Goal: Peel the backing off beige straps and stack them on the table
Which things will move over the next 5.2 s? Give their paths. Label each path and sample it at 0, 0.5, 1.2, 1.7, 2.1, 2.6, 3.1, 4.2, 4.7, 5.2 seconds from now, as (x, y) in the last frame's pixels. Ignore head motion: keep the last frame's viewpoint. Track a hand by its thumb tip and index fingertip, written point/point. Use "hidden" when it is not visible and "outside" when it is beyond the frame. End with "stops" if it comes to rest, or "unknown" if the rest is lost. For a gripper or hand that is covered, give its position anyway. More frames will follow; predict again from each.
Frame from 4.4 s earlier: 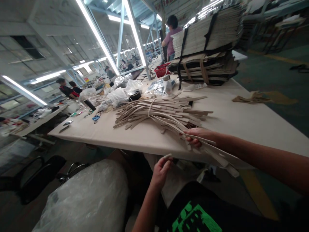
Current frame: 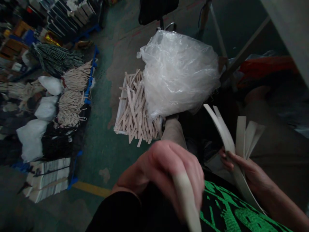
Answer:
handful of beige straps: (240, 161) (232, 159) (226, 160) (231, 161) (252, 176) (239, 168) (218, 152) hidden hidden hidden
single beige strap: (187, 200) (146, 124) hidden hidden hidden hidden hidden hidden hidden hidden
single beige strap: hidden hidden hidden hidden (208, 157) (204, 153) (199, 149) hidden hidden (245, 160)
clear plastic sleeve: hidden hidden (156, 129) (170, 131) (173, 124) (174, 125) (184, 132) hidden hidden (227, 139)
left hand: (154, 134)/(160, 136) (154, 116)/(152, 117) (158, 133)/(156, 136) (177, 138)/(180, 140) (176, 124)/(180, 127) (180, 126)/(182, 129) (204, 153)/(198, 151) unknown
right hand: (224, 151)/(222, 156) (219, 149)/(219, 161) (213, 150)/(212, 161) (220, 155)/(209, 161) (234, 182)/(228, 188) (226, 175)/(226, 180) (206, 161)/(207, 159) unknown

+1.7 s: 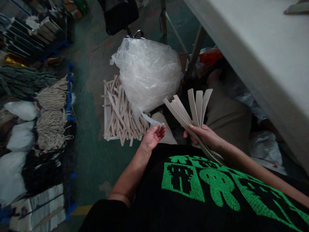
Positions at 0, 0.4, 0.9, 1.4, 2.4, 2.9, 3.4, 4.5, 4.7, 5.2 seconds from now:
handful of beige straps: (196, 128) (211, 134) (203, 132) (189, 125) hidden hidden hidden (210, 111) (217, 106) (274, 148)
single beige strap: hidden (183, 131) (180, 130) (176, 127) hidden hidden (201, 122) (216, 143) (218, 118) (203, 141)
clear plastic sleeve: (152, 121) (153, 114) (154, 115) (162, 118) hidden hidden (187, 111) (210, 135) (219, 116) (190, 129)
left hand: (158, 125)/(161, 126) (155, 113)/(160, 115) (159, 114)/(161, 117) (179, 129)/(177, 130) unknown
right hand: (187, 125)/(184, 134) (200, 141)/(201, 150) (195, 139)/(198, 145) (181, 134)/(184, 134) unknown

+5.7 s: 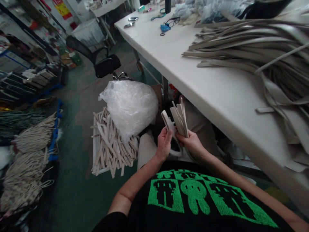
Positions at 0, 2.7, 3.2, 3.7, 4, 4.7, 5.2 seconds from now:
handful of beige straps: (182, 128) (193, 125) (194, 128) (192, 126) (194, 128) (189, 142) (180, 147)
single beige strap: (170, 129) (126, 150) hidden hidden hidden hidden hidden
clear plastic sleeve: hidden hidden hidden (130, 146) (128, 146) (150, 142) (151, 134)
left hand: (170, 129)/(173, 128) (129, 142)/(127, 143) (127, 143)/(124, 143) (128, 148)/(130, 151) (129, 149)/(129, 153) (159, 138)/(159, 142) (153, 130)/(153, 134)
right hand: (175, 134)/(177, 134) (190, 136)/(196, 139) (190, 136)/(196, 141) (190, 137)/(194, 139) (190, 137)/(194, 139) (180, 144)/(179, 155) (174, 158)/(182, 164)

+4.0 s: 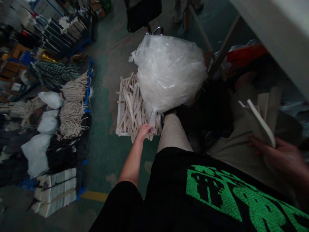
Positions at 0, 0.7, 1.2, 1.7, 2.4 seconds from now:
handful of beige straps: (266, 128) (268, 151) (244, 150) (232, 142) (248, 138)
clear plastic sleeve: (153, 122) (188, 128) (196, 119) (198, 119) (201, 129)
single beige strap: hidden hidden hidden (217, 138) (227, 142)
left hand: (153, 125)/(152, 128) (205, 127)/(201, 131) (203, 115)/(197, 119) (210, 122)/(201, 123) (216, 134)/(207, 136)
right hand: (250, 138)/(254, 143) (250, 149)/(233, 159) (231, 162)/(235, 170) (223, 157)/(225, 159) (241, 159)/(237, 157)

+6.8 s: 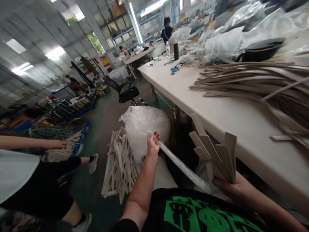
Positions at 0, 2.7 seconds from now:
clear plastic sleeve: (178, 161) (139, 174)
single beige strap: (186, 169) (140, 174)
left hand: (155, 135)/(155, 133) (141, 178)/(144, 185)

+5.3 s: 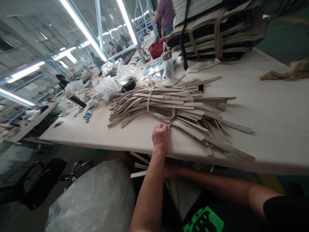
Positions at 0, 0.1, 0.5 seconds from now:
left hand: (168, 128)/(168, 131) (167, 128)/(167, 131) (173, 122)/(172, 122)

